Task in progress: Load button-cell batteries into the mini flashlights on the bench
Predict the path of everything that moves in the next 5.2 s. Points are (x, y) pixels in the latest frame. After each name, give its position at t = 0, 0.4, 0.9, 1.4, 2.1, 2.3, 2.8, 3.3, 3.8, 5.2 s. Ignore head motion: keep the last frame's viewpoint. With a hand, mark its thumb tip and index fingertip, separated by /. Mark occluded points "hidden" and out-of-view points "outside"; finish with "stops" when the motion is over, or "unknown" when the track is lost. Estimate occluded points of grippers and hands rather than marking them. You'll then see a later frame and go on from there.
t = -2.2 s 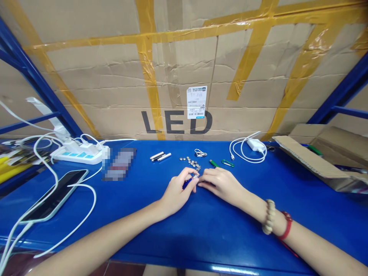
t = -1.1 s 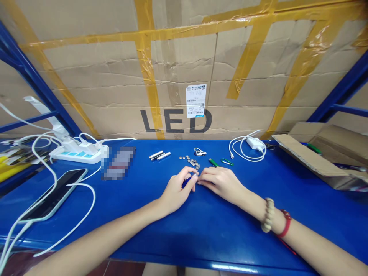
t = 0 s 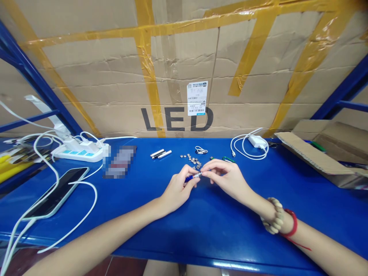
blue mini flashlight: (190, 178) (191, 179) (196, 185) (191, 178) (197, 185) (196, 184) (195, 183) (194, 185) (193, 182) (194, 181)
silver flashlight end cap: (201, 174) (201, 177) (205, 185) (201, 175) (203, 184) (203, 184) (202, 183) (201, 185) (201, 182) (203, 179)
left hand: (198, 177)/(197, 178) (198, 179)/(196, 180) (201, 187)/(207, 183) (198, 176)/(203, 178) (199, 185)/(201, 190) (198, 185)/(200, 189) (198, 185)/(197, 186) (198, 186)/(195, 187) (196, 183)/(195, 185) (200, 181)/(204, 184)
right hand: (202, 172)/(203, 173) (201, 177)/(202, 176) (202, 186)/(206, 183) (208, 175)/(203, 174) (208, 182)/(207, 186) (206, 183)/(206, 185) (205, 183)/(205, 184) (202, 184)/(205, 186) (202, 181)/(206, 183) (207, 182)/(205, 179)

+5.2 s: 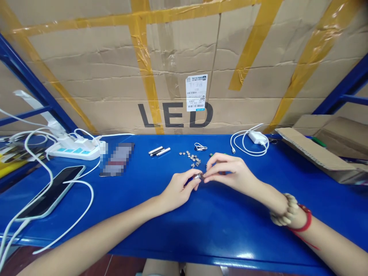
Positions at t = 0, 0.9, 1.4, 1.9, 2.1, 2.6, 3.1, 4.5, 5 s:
blue mini flashlight: (193, 179) (195, 183) (194, 183) (195, 181) (193, 173) (216, 208) (223, 223) (197, 180) (195, 182)
left hand: (200, 179)/(203, 181) (199, 186)/(199, 188) (199, 184)/(199, 185) (200, 183)/(207, 175) (195, 174)/(201, 171) (219, 213)/(225, 216) (226, 224)/(230, 225) (198, 181)/(202, 183) (198, 185)/(197, 184)
right hand: (207, 180)/(204, 177) (201, 184)/(205, 184) (198, 180)/(208, 187) (199, 180)/(212, 183) (201, 166)/(206, 177) (200, 174)/(202, 174) (199, 173)/(200, 173) (207, 176)/(202, 178) (204, 179)/(204, 184)

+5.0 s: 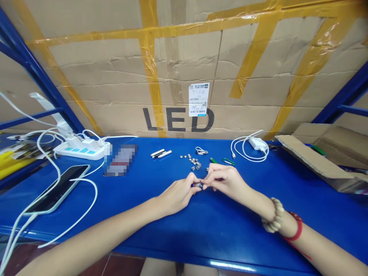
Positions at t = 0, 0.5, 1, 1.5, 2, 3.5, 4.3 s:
blue mini flashlight: (195, 185) (195, 184) (193, 176) (193, 178) stops
silver flashlight end cap: (202, 186) (200, 184) (199, 176) stops
left hand: (198, 187)/(197, 187) (198, 185)/(198, 187) (195, 178)/(199, 176) (197, 179)/(200, 178) (197, 182)/(197, 182) (197, 182)/(205, 180) (198, 182)/(203, 178)
right hand: (204, 181)/(204, 186) (196, 187)/(205, 187) (200, 177)/(201, 171) (203, 177)/(201, 174) (205, 179)/(205, 181) (198, 184)/(208, 185) (199, 178)/(208, 182)

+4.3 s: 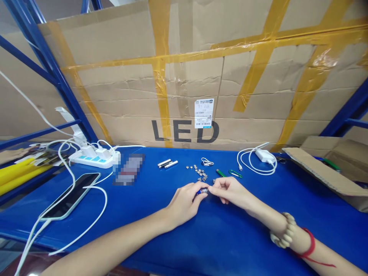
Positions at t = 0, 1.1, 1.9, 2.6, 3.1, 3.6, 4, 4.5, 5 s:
blue mini flashlight: (201, 192) (202, 194) (203, 195) (204, 192) (203, 191) (206, 201) (207, 201) (204, 198) (202, 199)
silver flashlight end cap: (208, 190) (209, 193) (209, 194) (208, 192) (207, 191) (210, 201) (212, 203) (212, 199) (208, 199)
left hand: (205, 193)/(211, 190) (206, 196)/(210, 194) (206, 196)/(211, 194) (205, 193)/(210, 190) (203, 192)/(209, 196) (208, 202)/(207, 209) (210, 204)/(212, 202) (211, 203)/(212, 202) (204, 203)/(209, 203)
right hand: (206, 189)/(216, 194) (208, 193)/(212, 198) (208, 196)/(215, 199) (207, 194)/(212, 193) (206, 194)/(206, 188) (208, 207)/(210, 200) (211, 210)/(213, 203) (212, 207)/(213, 199) (207, 205)/(212, 199)

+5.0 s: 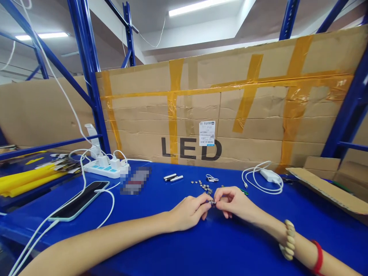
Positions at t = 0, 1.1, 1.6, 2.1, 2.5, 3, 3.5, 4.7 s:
blue mini flashlight: (208, 202) (209, 214) (205, 207) (205, 205) (197, 197) (200, 200) (201, 201) (205, 203)
silver flashlight end cap: (213, 202) (215, 217) (210, 207) (209, 205) (205, 197) (208, 200) (208, 201) (210, 204)
left hand: (210, 205)/(214, 208) (209, 215)/(211, 216) (206, 210)/(214, 205) (205, 206)/(210, 206) (202, 198)/(206, 198) (205, 201)/(209, 202) (206, 204)/(213, 198) (206, 204)/(210, 210)
right hand: (213, 206)/(217, 204) (211, 219)/(214, 216) (208, 213)/(216, 214) (206, 211)/(213, 216) (208, 201)/(209, 196) (209, 202)/(210, 202) (206, 201)/(212, 209) (215, 201)/(214, 207)

